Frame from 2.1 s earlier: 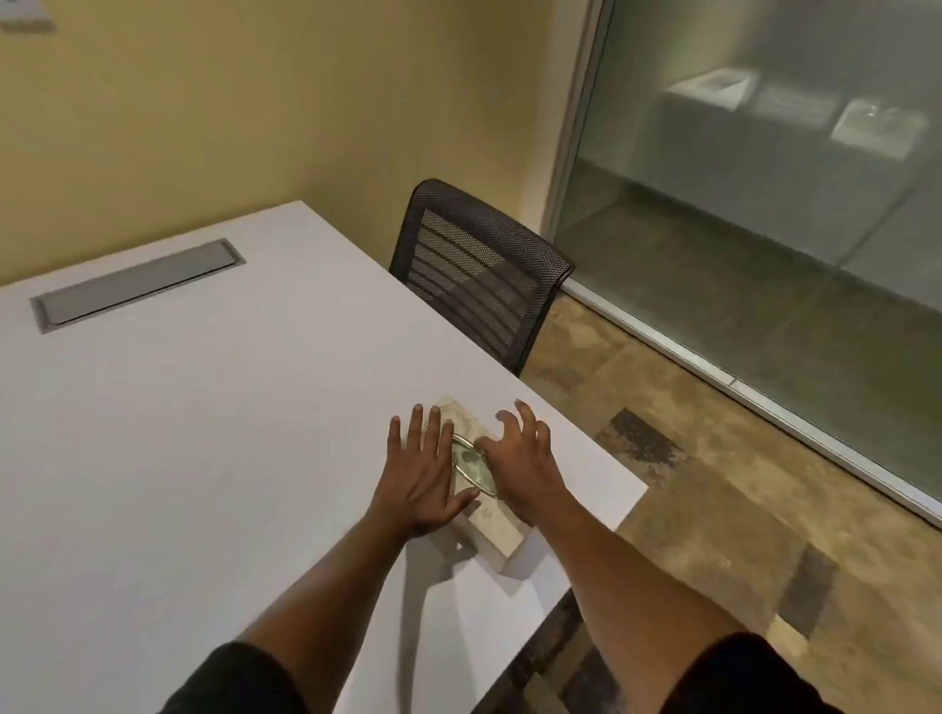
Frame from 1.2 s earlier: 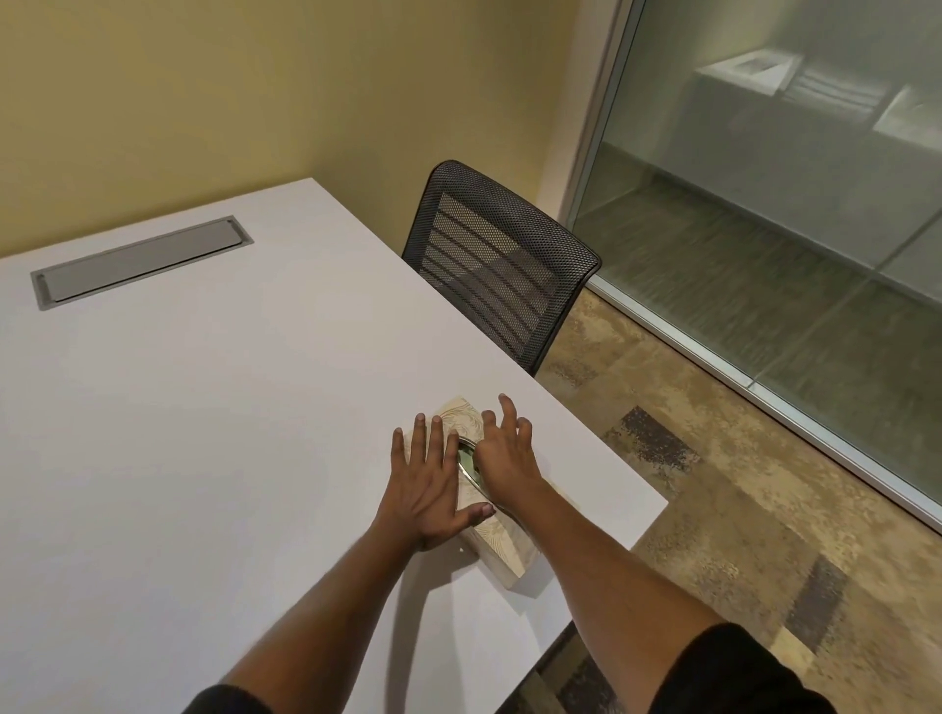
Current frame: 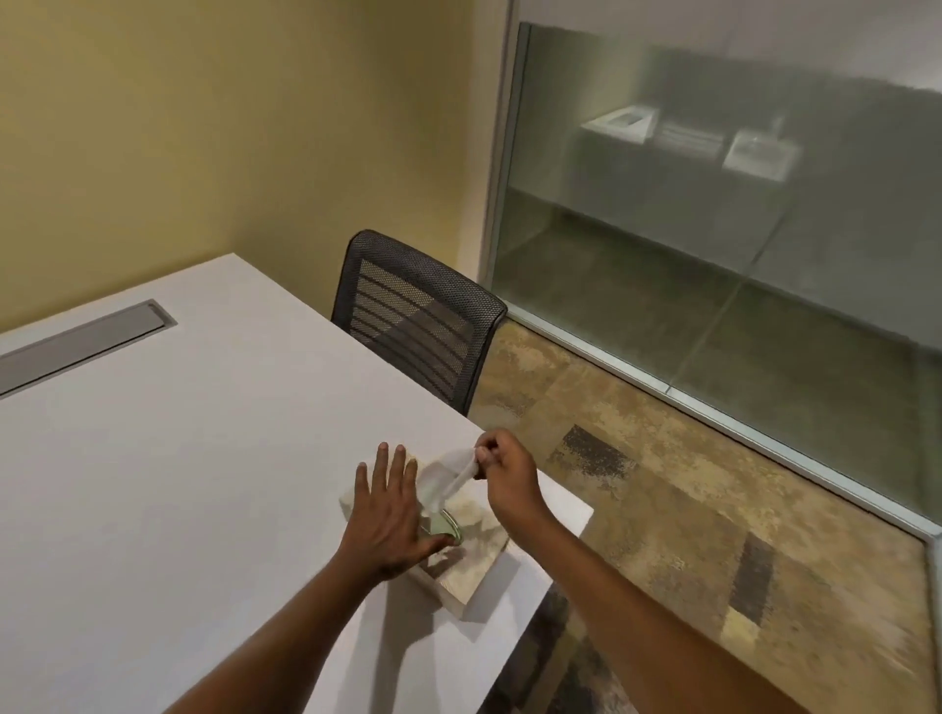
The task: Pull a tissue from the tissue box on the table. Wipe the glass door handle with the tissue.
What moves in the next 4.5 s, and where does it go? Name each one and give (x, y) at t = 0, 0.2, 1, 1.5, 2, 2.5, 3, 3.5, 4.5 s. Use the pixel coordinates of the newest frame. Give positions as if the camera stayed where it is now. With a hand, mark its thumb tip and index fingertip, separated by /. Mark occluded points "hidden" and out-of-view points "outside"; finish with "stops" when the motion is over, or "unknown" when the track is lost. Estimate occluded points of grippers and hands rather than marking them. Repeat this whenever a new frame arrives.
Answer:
white paper tissue: (458, 480) (522, 467) hidden hidden hidden hidden hidden hidden hidden
left hand: (456, 528)/(409, 462) (510, 512)/(490, 451) unknown
right hand: (482, 450)/(473, 454) (548, 442)/(540, 446) unknown

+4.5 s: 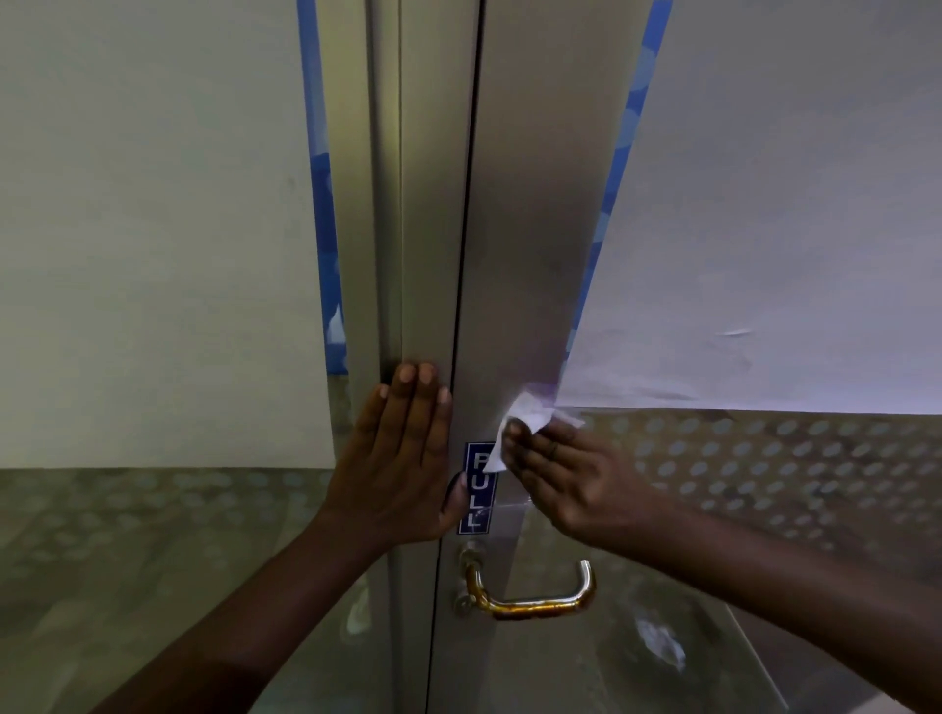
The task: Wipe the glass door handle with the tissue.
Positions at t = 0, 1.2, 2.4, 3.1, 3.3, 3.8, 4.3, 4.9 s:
white paper tissue: (524, 421) (518, 422) (536, 553) (493, 579) (491, 577) (508, 581) (492, 588) (476, 574)
left hand: (466, 456)/(441, 376) (465, 452)/(440, 375) (442, 522)/(433, 451) (449, 517)/(433, 452) (452, 517)/(434, 453) stops
right hand: (525, 458)/(510, 432) (527, 466)/(506, 439) (534, 534)/(513, 531) (447, 667)/(467, 620) (455, 674)/(463, 647) (474, 601)/(475, 600) (498, 607)/(494, 598) (493, 613)/(480, 583)

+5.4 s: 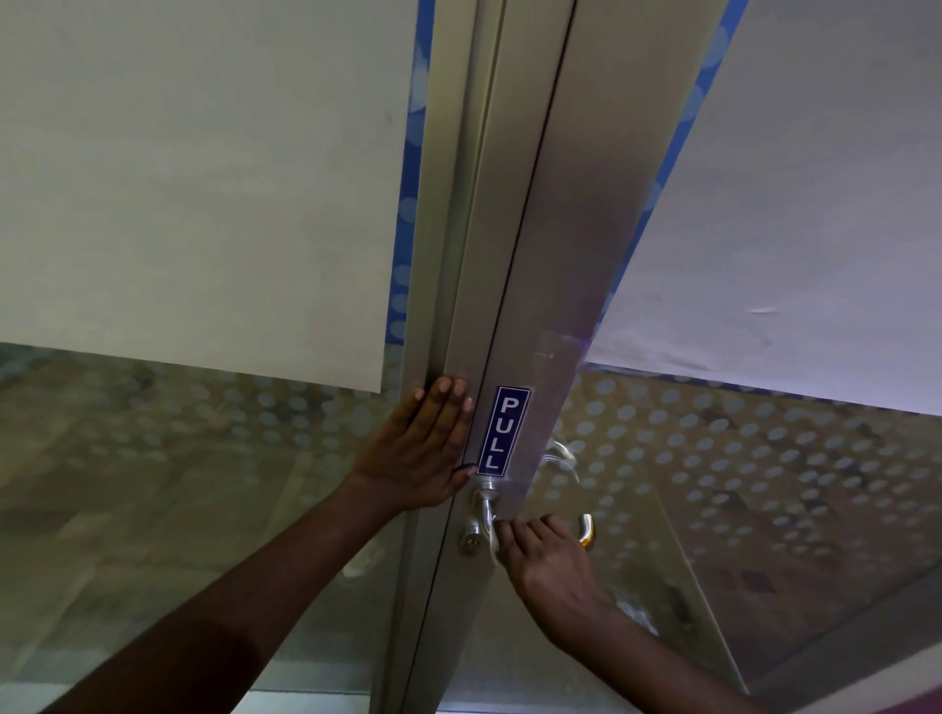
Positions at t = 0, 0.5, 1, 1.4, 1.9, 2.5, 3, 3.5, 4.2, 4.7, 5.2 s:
white paper tissue: (496, 542) (549, 546) (564, 540) (568, 542) (591, 516) (590, 545) (597, 546) (588, 553) (502, 554) (549, 563) (605, 535)
right hand: (520, 557)/(505, 526) (555, 536)/(549, 538) (572, 535)/(558, 527) (574, 532)/(557, 525) (599, 519)/(584, 515) (582, 551)/(572, 527) (582, 550)/(594, 524) (577, 558)/(572, 529) (489, 540)/(494, 526) (547, 558)/(544, 528) (591, 543)/(587, 521)

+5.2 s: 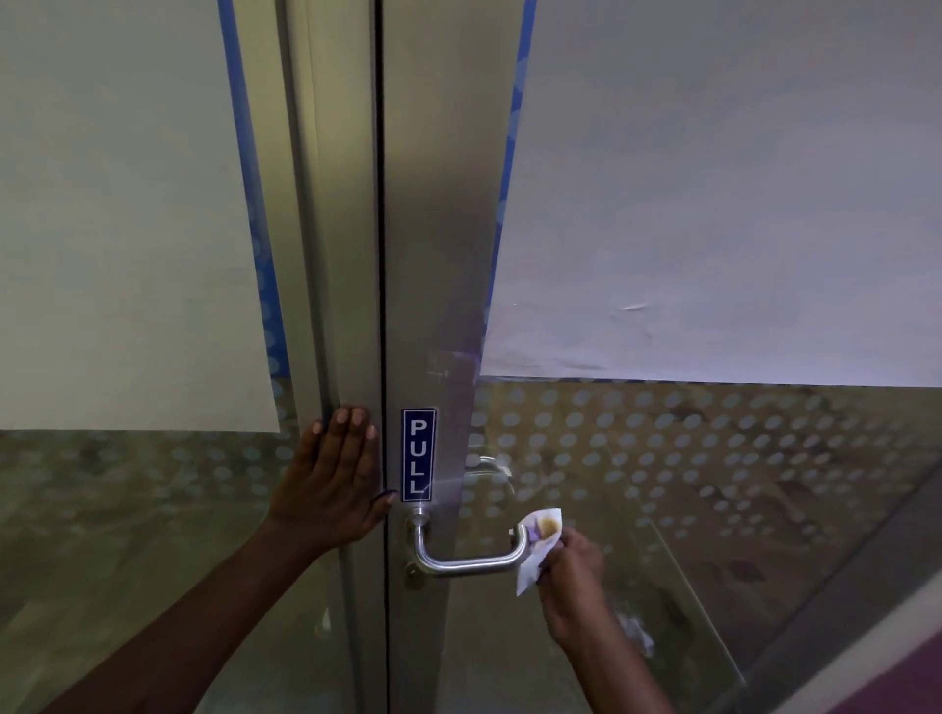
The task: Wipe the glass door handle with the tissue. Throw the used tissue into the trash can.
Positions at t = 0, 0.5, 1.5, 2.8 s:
white paper tissue: (539, 545) (500, 557) (407, 585) outside
left hand: (399, 478)/(372, 415) (398, 476)/(372, 414) (391, 483)/(366, 424) outside
right hand: (528, 555)/(519, 533) (517, 558)/(499, 549) (412, 570)/(393, 571) outside

